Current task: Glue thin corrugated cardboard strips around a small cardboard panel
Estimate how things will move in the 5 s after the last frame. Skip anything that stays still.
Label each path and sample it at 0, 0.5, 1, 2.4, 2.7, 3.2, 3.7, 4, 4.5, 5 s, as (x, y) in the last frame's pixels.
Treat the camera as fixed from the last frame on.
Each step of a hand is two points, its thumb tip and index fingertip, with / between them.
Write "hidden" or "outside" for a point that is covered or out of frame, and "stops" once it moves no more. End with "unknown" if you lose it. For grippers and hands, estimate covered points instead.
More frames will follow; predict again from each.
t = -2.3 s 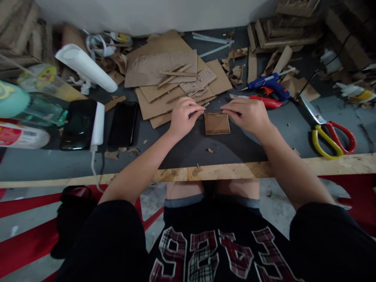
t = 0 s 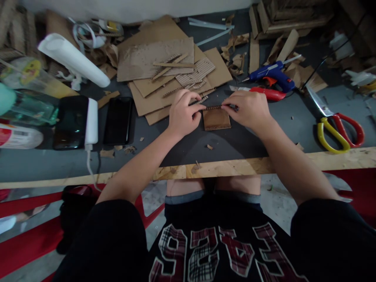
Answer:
small cardboard panel: (216, 119) (216, 119) (216, 119) (216, 119) (216, 119) (216, 119) (216, 119) (217, 120) (214, 125) (213, 126)
left hand: (198, 109)/(205, 109) (199, 109)/(205, 111) (200, 109)/(206, 111) (198, 109)/(206, 109) (201, 112)/(211, 108) (204, 113)/(211, 109) (205, 110)/(209, 96) (204, 112)/(208, 101) (207, 112)/(207, 111) (208, 113)/(208, 113)
right hand: (224, 106)/(221, 107) (226, 106)/(216, 105) (232, 104)/(229, 105) (233, 105)/(229, 105) (228, 108)/(219, 109) (226, 110)/(219, 110) (225, 107)/(216, 99) (220, 106)/(216, 106) (217, 111)/(214, 113) (215, 112)/(214, 113)

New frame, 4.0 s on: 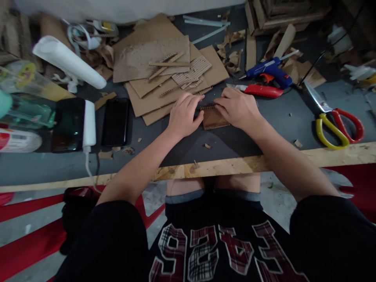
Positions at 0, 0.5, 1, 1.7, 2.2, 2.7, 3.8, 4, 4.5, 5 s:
small cardboard panel: (214, 118) (211, 124) (211, 125) (210, 124) (209, 124) (210, 119) (212, 122) stops
left hand: (201, 111)/(205, 99) (204, 111)/(205, 110) (205, 112)/(205, 112) (203, 111)/(202, 108) (204, 113)/(204, 109) (201, 111)/(203, 105) (200, 109)/(197, 111) stops
right hand: (217, 105)/(214, 105) (214, 110)/(211, 111) (212, 110)/(211, 112) (213, 110)/(210, 109) (212, 111)/(209, 109) (216, 107)/(212, 107) stops

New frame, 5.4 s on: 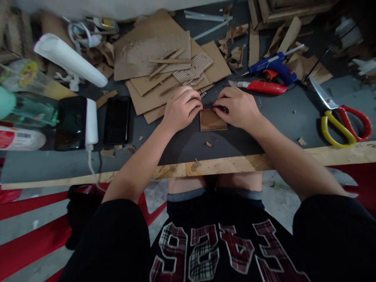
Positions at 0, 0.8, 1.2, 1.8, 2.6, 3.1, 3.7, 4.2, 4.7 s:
left hand: (203, 107)/(200, 108) (200, 107)/(200, 107) (209, 114)/(213, 106) (211, 121)/(215, 112) (211, 117)/(214, 111) (211, 117)/(214, 110) (207, 110)/(205, 100) (206, 109)/(205, 106) (206, 111)/(206, 110)

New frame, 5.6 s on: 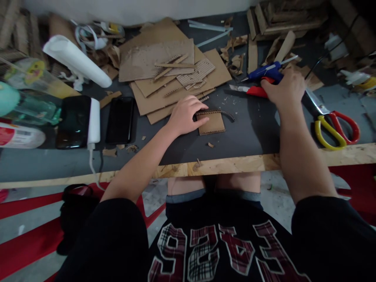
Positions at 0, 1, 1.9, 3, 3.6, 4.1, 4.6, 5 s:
blue hot glue gun: (269, 73) (248, 70) (237, 82) stops
left hand: (209, 119)/(208, 109) (198, 130)/(200, 103) (201, 127)/(200, 111) stops
right hand: (265, 83)/(281, 75) (247, 87)/(255, 72) (237, 92)/(238, 80) (237, 91)/(238, 82) (240, 90)/(238, 81) stops

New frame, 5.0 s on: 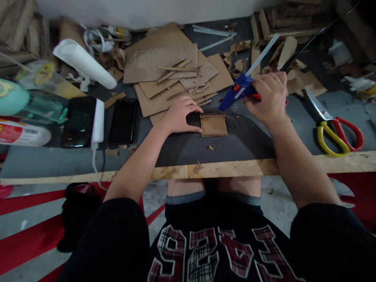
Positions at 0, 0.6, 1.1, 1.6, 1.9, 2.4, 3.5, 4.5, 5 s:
blue hot glue gun: (240, 89) (244, 86) (264, 80) stops
left hand: (204, 132)/(203, 114) (204, 133)/(204, 115) (205, 125)/(203, 113) (208, 122)/(206, 112) stops
right hand: (244, 96)/(242, 87) (247, 96)/(250, 84) (261, 82)/(275, 69) (223, 115)/(216, 107) (225, 109)/(223, 109) (234, 101)/(234, 101) (218, 115)/(215, 113) stops

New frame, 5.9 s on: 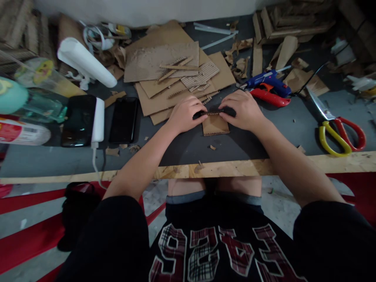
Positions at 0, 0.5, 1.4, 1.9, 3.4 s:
small cardboard panel: (215, 125) (218, 117) (218, 118) (218, 117) (220, 115)
thin corrugated cardboard strip: (214, 113) (217, 104) (217, 106) (217, 104) (220, 101)
blue hot glue gun: (268, 80) (268, 80) (268, 80) (268, 80) (278, 54)
left hand: (208, 115)/(206, 113) (214, 115)/(204, 115) (215, 115)/(203, 119) (215, 115)/(202, 119) (218, 113)/(201, 121)
right hand: (221, 114)/(221, 111) (228, 107)/(225, 103) (224, 110)/(221, 105) (223, 113)/(220, 103) (268, 73)/(281, 62)

